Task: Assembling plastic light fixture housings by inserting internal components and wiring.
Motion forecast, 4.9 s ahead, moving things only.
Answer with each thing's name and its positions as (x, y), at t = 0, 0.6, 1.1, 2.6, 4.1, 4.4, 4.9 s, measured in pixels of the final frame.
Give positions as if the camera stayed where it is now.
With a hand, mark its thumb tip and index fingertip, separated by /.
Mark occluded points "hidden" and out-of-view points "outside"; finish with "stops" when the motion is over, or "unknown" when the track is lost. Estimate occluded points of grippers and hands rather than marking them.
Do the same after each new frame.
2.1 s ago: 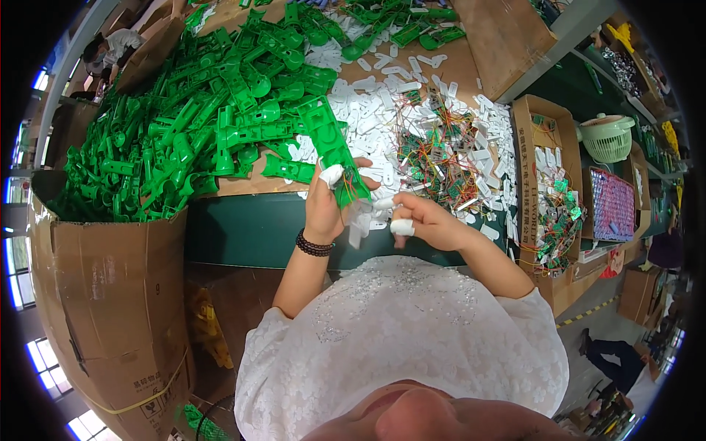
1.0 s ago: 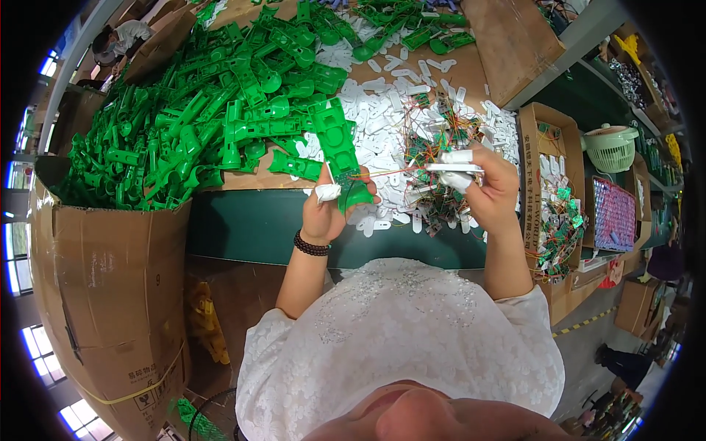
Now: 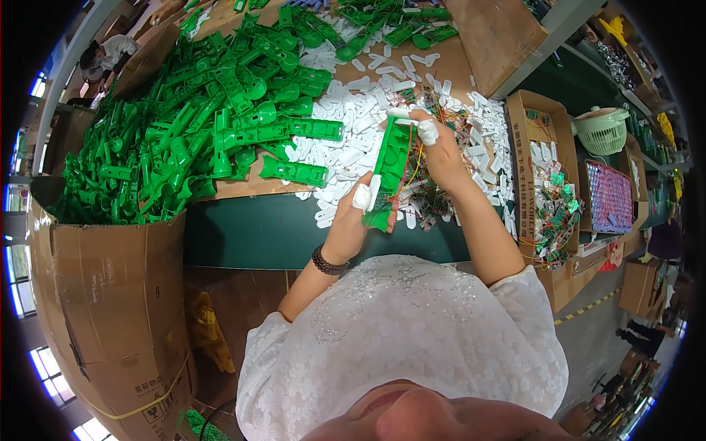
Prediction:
green plastic housing: (389, 168) (357, 160) (355, 155) (413, 30) (432, 36) stops
green plastic housing: (295, 172) (295, 172) (295, 172) (290, 172) (370, 170) (372, 161) (341, 167)
wired circuit board with white LED panel: (404, 168) (358, 164) (356, 161) (409, 29) hidden hidden hidden
small white plastic slider: hidden hidden hidden hidden (383, 192) (381, 184) (341, 192)
left hand: (362, 184)/(388, 181) (338, 173)/(367, 171) (335, 173)/(366, 161) (281, 178)/(286, 158) (382, 191)/(368, 171) (400, 201)/(371, 162) (355, 197)/(348, 174)
right hand: (409, 123)/(402, 114) (398, 147)/(400, 121) (377, 207)/(371, 166) (402, 50)/(408, 44) (383, 196)/(383, 172) (381, 189)/(385, 162) (468, 93)/(466, 82)

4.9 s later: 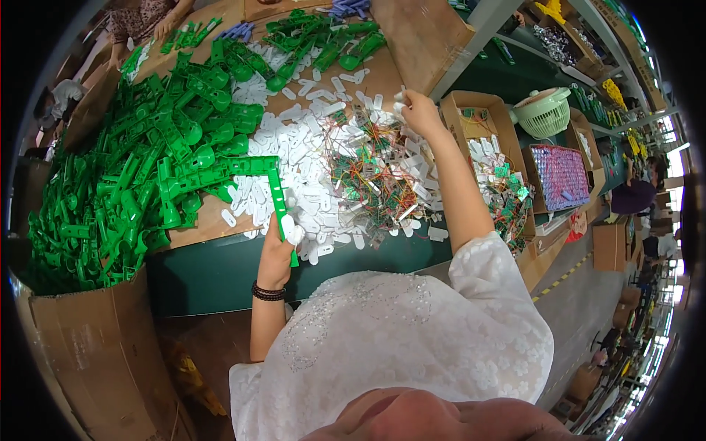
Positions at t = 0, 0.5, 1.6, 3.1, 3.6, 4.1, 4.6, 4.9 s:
green plastic housing: (279, 205) (289, 214) (247, 219) (302, 155) (259, 173) (259, 184) (260, 208) (265, 205)
wired circuit board with white LED panel: hidden hidden hidden (354, 131) (355, 143) (429, 112) (321, 204) (325, 207)
small white plastic slider: (288, 224) (298, 228) (265, 233) (311, 176) (284, 191) (284, 198) (294, 226) (298, 225)
left hand: (302, 228)/(292, 205) (311, 230)/(296, 206) (284, 231)/(267, 217) (318, 183)/(311, 157) (301, 190)/(283, 167) (299, 197)/(283, 176) (314, 220)/(301, 212) (317, 221)/(306, 203)
right hand: (404, 105)/(401, 94) (415, 127)/(413, 113) (370, 154)/(366, 147) (366, 128)/(360, 117) (369, 132)/(362, 123) (445, 100)/(430, 85) (331, 199)/(328, 191) (336, 204)/(330, 198)

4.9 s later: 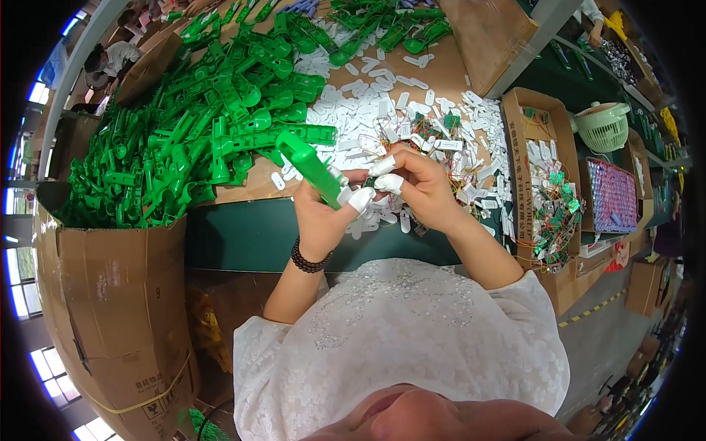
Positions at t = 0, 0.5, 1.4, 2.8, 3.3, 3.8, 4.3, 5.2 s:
green plastic housing: (312, 171) (304, 169) (355, 158) (375, 175) (362, 171) (353, 165) (357, 173) (299, 142)
wired circuit board with white LED panel: (373, 181) (364, 179) (356, 190) (374, 208) (361, 202) (357, 199) (356, 211) (361, 181)
small white plastic slider: (343, 195) (330, 182) (342, 184) (361, 205) (346, 196) (340, 193) hidden hidden
left hand: (363, 194)/(354, 174) (346, 179)/(335, 166) (330, 173)/(364, 162) (358, 211)/(363, 178) (336, 188)/(362, 166) (328, 191)/(365, 173) (347, 205)/(360, 166) (311, 167)/(307, 142)
right hand: (384, 179)/(379, 172) (378, 186)/(371, 164) (388, 194)/(374, 179) (370, 206)/(361, 193) (373, 196)/(362, 188) (364, 207)/(356, 185) (370, 213)/(361, 196) (415, 204)/(402, 176)

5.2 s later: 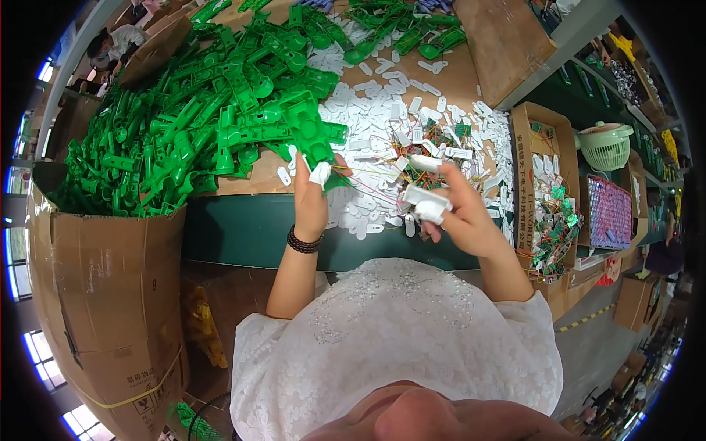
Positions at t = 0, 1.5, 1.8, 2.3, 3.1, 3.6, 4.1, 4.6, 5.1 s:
green plastic housing: (311, 138) (376, 170) (370, 180) (383, 188) (378, 198) (429, 34) hidden hidden hidden
green plastic housing: (311, 129) (311, 129) (311, 129) (311, 129) (311, 129) (306, 111) (303, 164) (320, 196) (342, 194)
wired circuit board with white LED panel: (375, 183) (387, 165) (384, 182) (393, 178) (377, 192) hidden hidden hidden hidden
small white plastic slider: hidden (367, 199) (365, 208) (375, 221) hidden hidden hidden hidden hidden
small white plastic slider: hidden hidden hidden hidden hidden hidden hidden (369, 104) (365, 213)
left hand: (325, 164)/(321, 139) (371, 220)/(357, 181) (361, 228)/(348, 190) (374, 236)/(368, 197) (329, 200)/(334, 183) (301, 122)/(303, 104) (299, 161)/(313, 159) (318, 189)/(327, 197) (343, 202)/(352, 192)
right hand: (429, 210)/(417, 181) (401, 160)/(394, 149) (403, 167)/(402, 163) (413, 177)/(402, 157) (410, 150)/(393, 160) (362, 109)/(364, 103) (350, 124)/(354, 118) (369, 131)/(367, 119) (366, 225)/(366, 213)

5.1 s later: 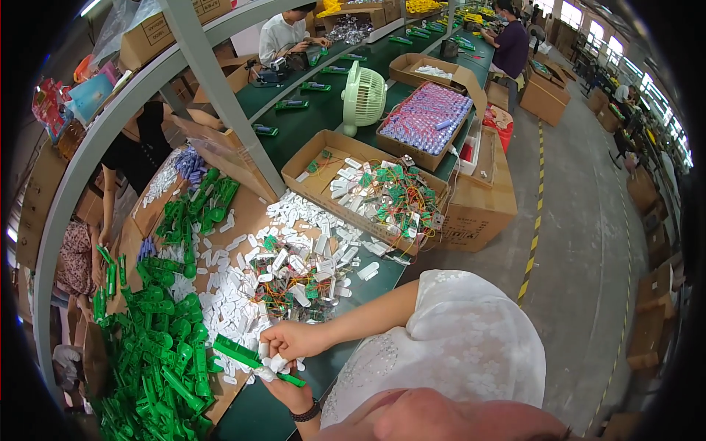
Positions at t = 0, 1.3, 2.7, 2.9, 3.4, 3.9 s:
green plastic housing: (252, 359) (235, 332) (233, 351) (214, 355) (199, 340) (204, 344)
wired circuit board with white LED panel: hidden hidden (268, 227) (240, 235) (229, 319) (237, 321)
small white plastic slider: (266, 358) (256, 338) (250, 356) (230, 358) (224, 340) (225, 342)
left hand: (258, 363)/(262, 351) (276, 336)/(239, 330) (257, 352)/(226, 350) (237, 350)/(221, 346) (231, 326)/(212, 324) (233, 330)/(215, 331)
right hand: (274, 363)/(268, 357) (268, 339)/(264, 337) (274, 218)/(267, 215) (241, 228)/(234, 222) (233, 309)/(228, 305) (250, 318)/(235, 310)

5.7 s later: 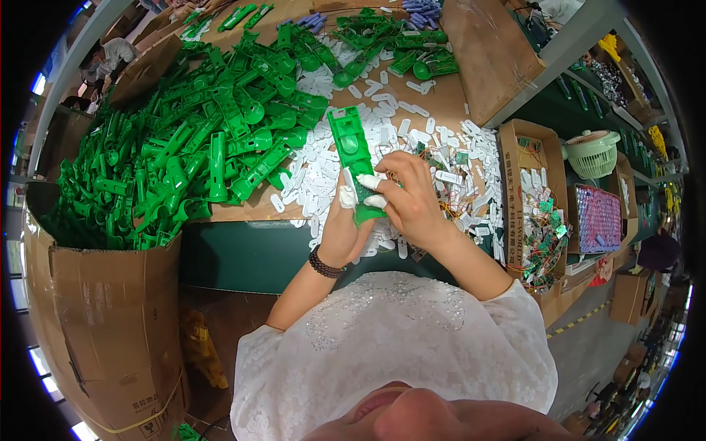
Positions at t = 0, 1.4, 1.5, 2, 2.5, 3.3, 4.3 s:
green plastic housing: (355, 162) (318, 157) (321, 158) (331, 171) (336, 168) (346, 170) (388, 205)
wired circuit board with white LED panel: (366, 191) (351, 199) (357, 200) (371, 184) (376, 190) (372, 180) (400, 200)
small white plastic slider: (349, 183) (310, 181) (313, 182) (321, 189) (324, 189) (334, 190) (375, 219)
left hand: (345, 182)/(365, 163) (304, 180)/(337, 170) (304, 181)/(337, 170) (313, 180)/(345, 183) (314, 179)/(350, 179) (316, 175)/(364, 176) (388, 222)/(398, 210)
right hand: (383, 196)/(375, 179) (395, 234)/(384, 201) (401, 231)/(390, 200) (431, 211)/(420, 169) (429, 162)/(429, 161) (402, 170)/(390, 155) (405, 160)/(392, 151)

